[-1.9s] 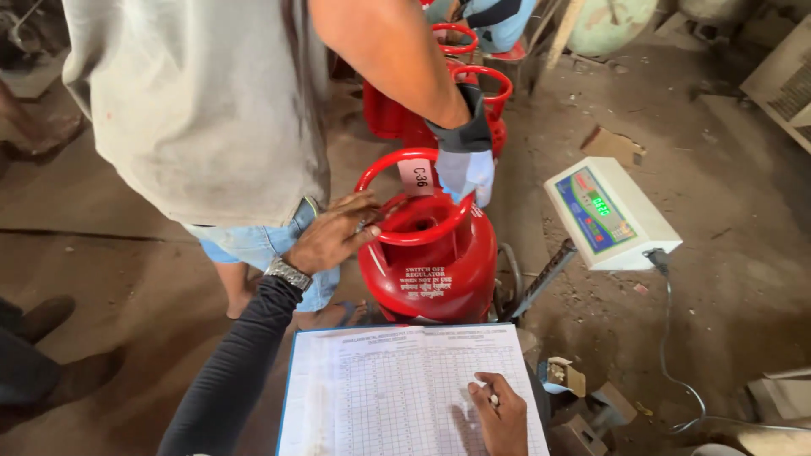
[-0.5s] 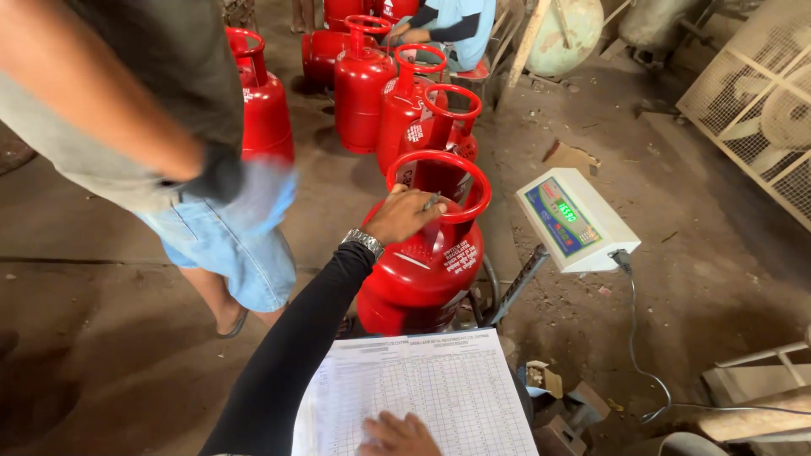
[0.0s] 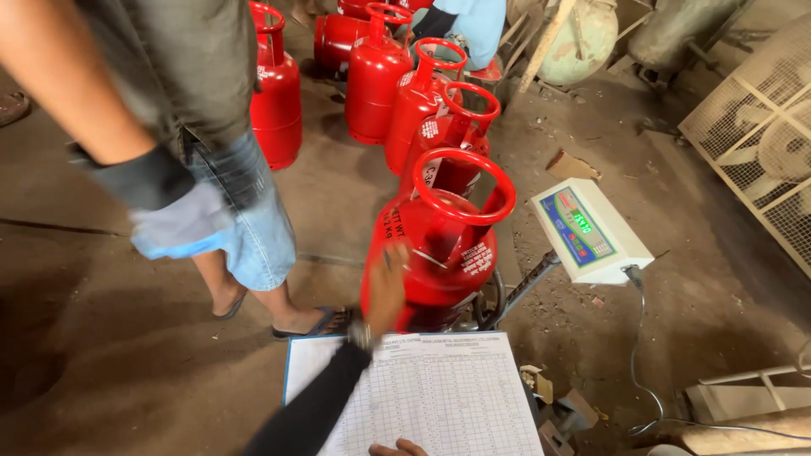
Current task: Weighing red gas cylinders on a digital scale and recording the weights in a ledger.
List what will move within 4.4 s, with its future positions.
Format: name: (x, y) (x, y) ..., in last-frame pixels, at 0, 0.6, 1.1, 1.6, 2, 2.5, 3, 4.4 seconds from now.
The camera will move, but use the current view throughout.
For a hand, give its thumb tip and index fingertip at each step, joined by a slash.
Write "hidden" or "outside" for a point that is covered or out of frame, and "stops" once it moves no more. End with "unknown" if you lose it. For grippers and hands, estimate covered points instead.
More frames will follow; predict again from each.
black pen: (442, 284) (424, 377) (423, 394) (428, 393) (423, 388) (399, 409) outside outside
white chalk piece: hidden (479, 376) (477, 279) (465, 252) hidden hidden hidden hidden
left hand: (412, 259)/(415, 259) (444, 376)/(441, 391) (441, 389)/(434, 402) (444, 386)/(435, 403) (440, 382)/(431, 399) (395, 376)/(428, 378) (395, 425)/(394, 376) outside/(394, 387)

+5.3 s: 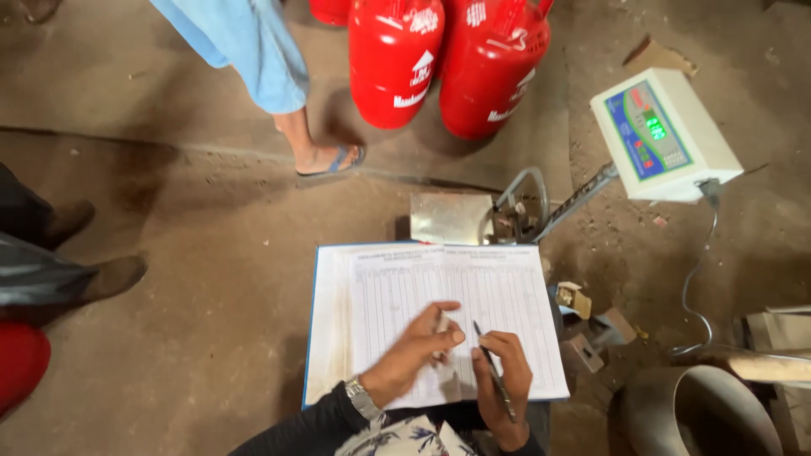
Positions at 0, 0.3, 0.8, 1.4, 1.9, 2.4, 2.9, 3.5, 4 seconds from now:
black pen: (494, 370) (438, 318) (455, 277) (458, 287) stops
white chalk piece: (440, 326) (466, 310) (508, 287) (497, 288) (494, 289) (496, 289) (495, 288) (497, 292) hidden
left hand: (464, 339)/(459, 314) (454, 313)/(467, 312) (472, 273)/(475, 278) (477, 291)/(468, 285) (478, 295)/(470, 288) stops
right hand: (480, 350)/(484, 343) (455, 337)/(466, 308) (506, 287)/(499, 288) (491, 293)/(494, 278) (493, 291)/(492, 278) (496, 293)/(490, 282) (496, 294)/(490, 283) stops

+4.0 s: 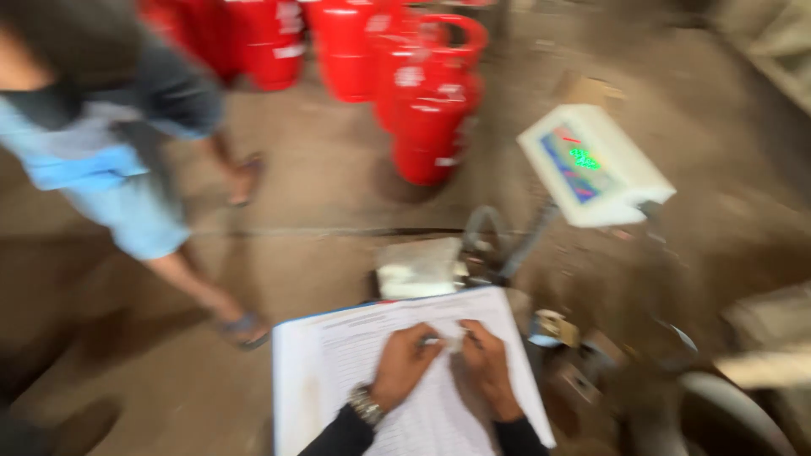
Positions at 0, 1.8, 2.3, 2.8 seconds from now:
black pen: (424, 342) hidden hidden (453, 303)
left hand: (443, 345)/(438, 343) outside outside outside

